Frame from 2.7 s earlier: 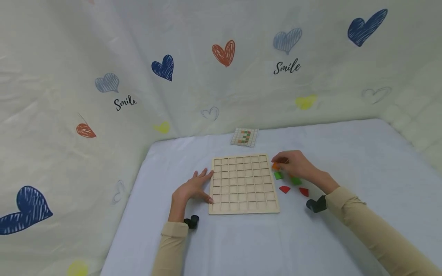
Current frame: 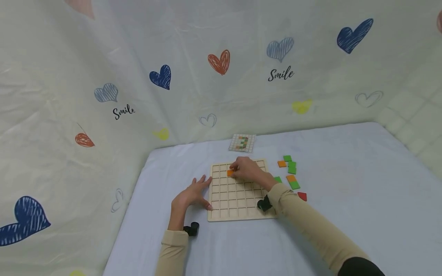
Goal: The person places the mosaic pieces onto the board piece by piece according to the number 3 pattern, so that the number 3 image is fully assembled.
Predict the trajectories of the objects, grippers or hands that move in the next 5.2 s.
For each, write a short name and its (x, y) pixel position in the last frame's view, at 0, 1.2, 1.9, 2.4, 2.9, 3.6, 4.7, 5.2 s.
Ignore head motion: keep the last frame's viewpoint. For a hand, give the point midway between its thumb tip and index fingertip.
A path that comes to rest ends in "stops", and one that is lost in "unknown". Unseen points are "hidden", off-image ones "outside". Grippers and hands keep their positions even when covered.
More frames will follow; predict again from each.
green square tile: (287, 158) (287, 158) (287, 158) (288, 157) (287, 158) (278, 161) (254, 167) (244, 169)
right hand: (237, 173) (271, 166) (293, 160) (292, 159) (291, 156) (285, 160) (260, 167) (250, 169)

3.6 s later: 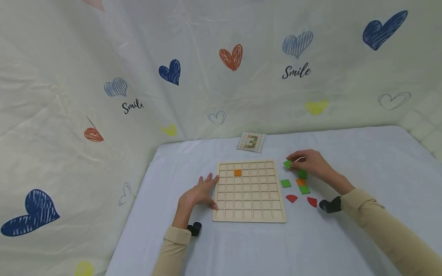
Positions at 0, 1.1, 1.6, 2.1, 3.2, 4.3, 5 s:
green square tile: (288, 164) (262, 169) (252, 170) stops
right hand: (295, 163) (268, 169) (258, 170) (254, 171) (256, 171) (298, 175) (297, 202)

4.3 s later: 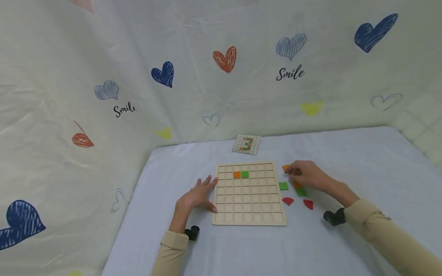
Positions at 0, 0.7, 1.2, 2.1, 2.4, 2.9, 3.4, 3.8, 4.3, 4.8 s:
red quarter-circle tile: (288, 201) (288, 201) (287, 199) (281, 189) (275, 184) (265, 177) (256, 173) (253, 173) stops
right hand: (294, 177) (293, 204) (291, 202) (286, 190) (280, 185) (269, 177) (261, 172) stops

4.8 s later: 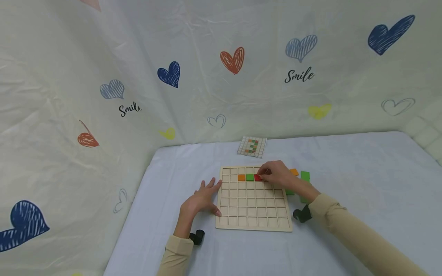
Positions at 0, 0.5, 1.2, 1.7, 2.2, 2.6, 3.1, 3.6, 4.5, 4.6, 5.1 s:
green square tile: (289, 192) (289, 192) (289, 191) (289, 189) (289, 188) (281, 186) (272, 185) (262, 184) stops
right hand: (266, 176) (278, 181) (293, 189) (293, 191) (293, 186) (288, 185) (279, 185) (270, 185) stops

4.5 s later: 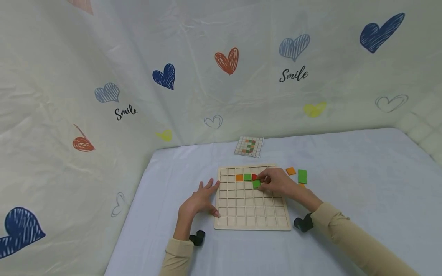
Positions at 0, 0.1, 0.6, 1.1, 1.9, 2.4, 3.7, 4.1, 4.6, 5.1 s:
orange square tile: (303, 186) (303, 186) (303, 186) (302, 186) (301, 188) (301, 187) (290, 187) (278, 188) (266, 190) (259, 191)
right hand: (264, 185) (264, 185) (266, 184) (278, 183) (305, 185) (305, 189) (295, 186) (284, 186) (273, 189) (266, 192)

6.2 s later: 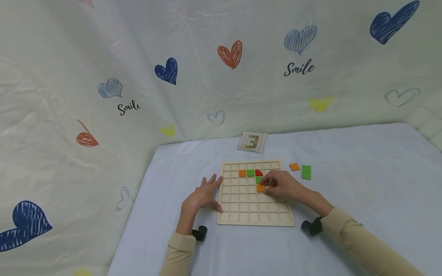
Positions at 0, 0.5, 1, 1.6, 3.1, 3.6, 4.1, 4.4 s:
green square tile: (306, 176) (306, 176) (306, 176) (306, 176) (301, 177) (289, 181) (276, 181) (267, 184)
right hand: (269, 189) (280, 186) (300, 183) (310, 176) (306, 177) (296, 180) (283, 182) (275, 185)

